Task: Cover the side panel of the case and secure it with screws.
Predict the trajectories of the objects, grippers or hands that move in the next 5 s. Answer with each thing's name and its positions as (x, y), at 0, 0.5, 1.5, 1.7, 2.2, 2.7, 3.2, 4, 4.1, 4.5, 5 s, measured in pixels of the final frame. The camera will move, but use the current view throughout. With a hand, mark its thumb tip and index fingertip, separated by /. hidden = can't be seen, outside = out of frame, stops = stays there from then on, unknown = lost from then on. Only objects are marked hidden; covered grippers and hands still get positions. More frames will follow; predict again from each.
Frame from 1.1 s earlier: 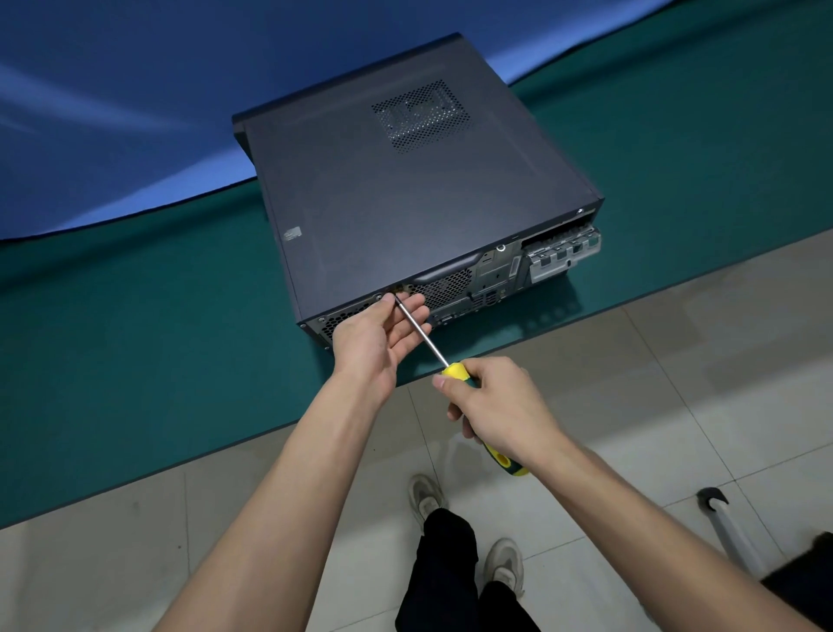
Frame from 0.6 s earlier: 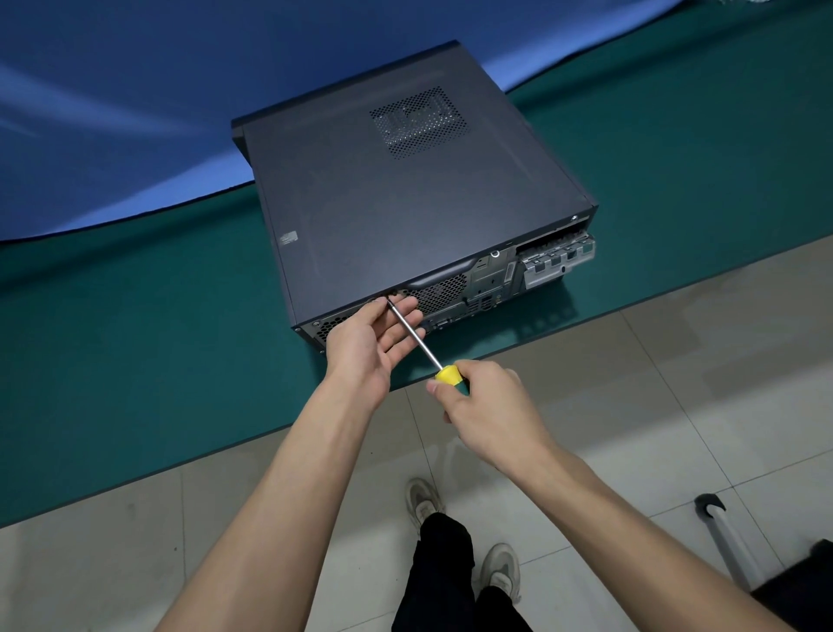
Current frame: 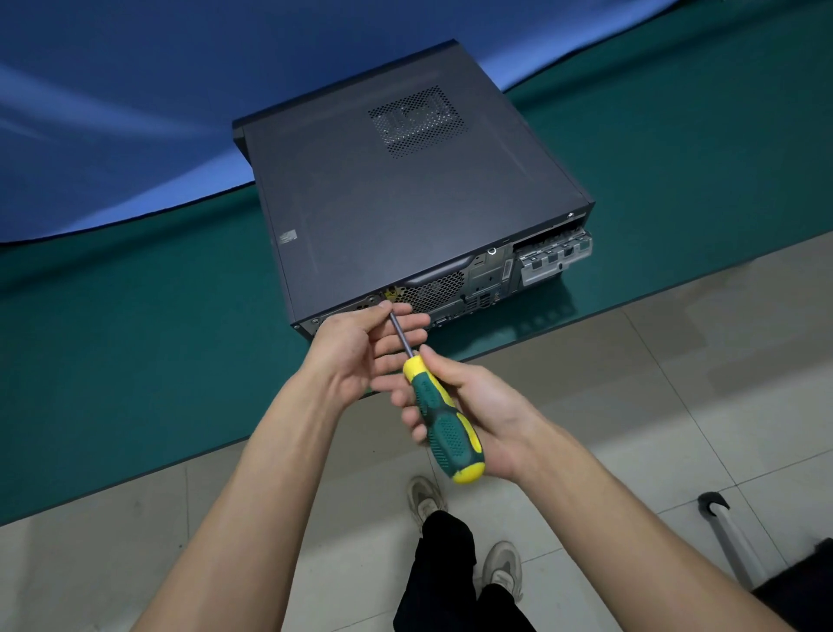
green and yellow screwdriver: (427, 388) (431, 392) (421, 401) (422, 392) (427, 385) (420, 395) (412, 394) (427, 394) (425, 385) (423, 387) (475, 342)
left hand: (392, 302)/(413, 310) (405, 309)/(415, 319) (407, 311)/(414, 318) (398, 310)/(423, 325) (403, 308)/(414, 325) (400, 312)/(409, 325) (415, 322)/(408, 339) (401, 302)/(407, 315) (404, 302)/(404, 313) (404, 303)/(406, 321) (388, 287)/(417, 295)
right hand: (409, 344)/(373, 390) (425, 354)/(380, 402) (394, 378)/(399, 409) (414, 362)/(389, 393) (413, 348)/(382, 394) (398, 359)/(390, 403) (382, 382)/(395, 412) (398, 374)/(396, 420) (401, 383)/(405, 416) (401, 385)/(406, 413) (444, 333)/(453, 368)

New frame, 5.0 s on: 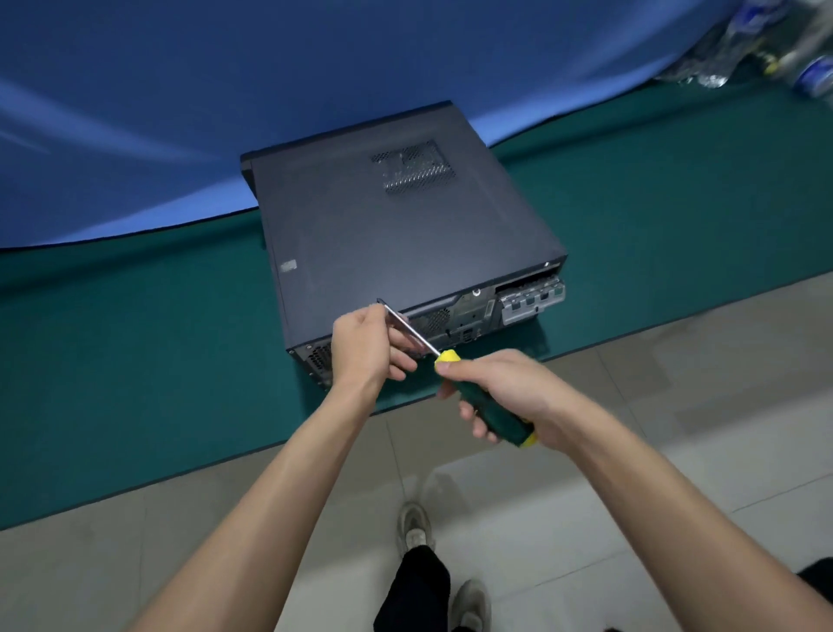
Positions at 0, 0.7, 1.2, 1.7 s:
green and yellow screwdriver: (459, 373) (554, 153) (507, 204) (509, 224)
left hand: (381, 318)/(407, 327) (443, 168)/(439, 175) (444, 160)/(438, 177) (440, 179)/(438, 182)
right hand: (432, 363)/(438, 395) (549, 137)/(539, 173) (508, 204)/(509, 215) (500, 215)/(505, 228)

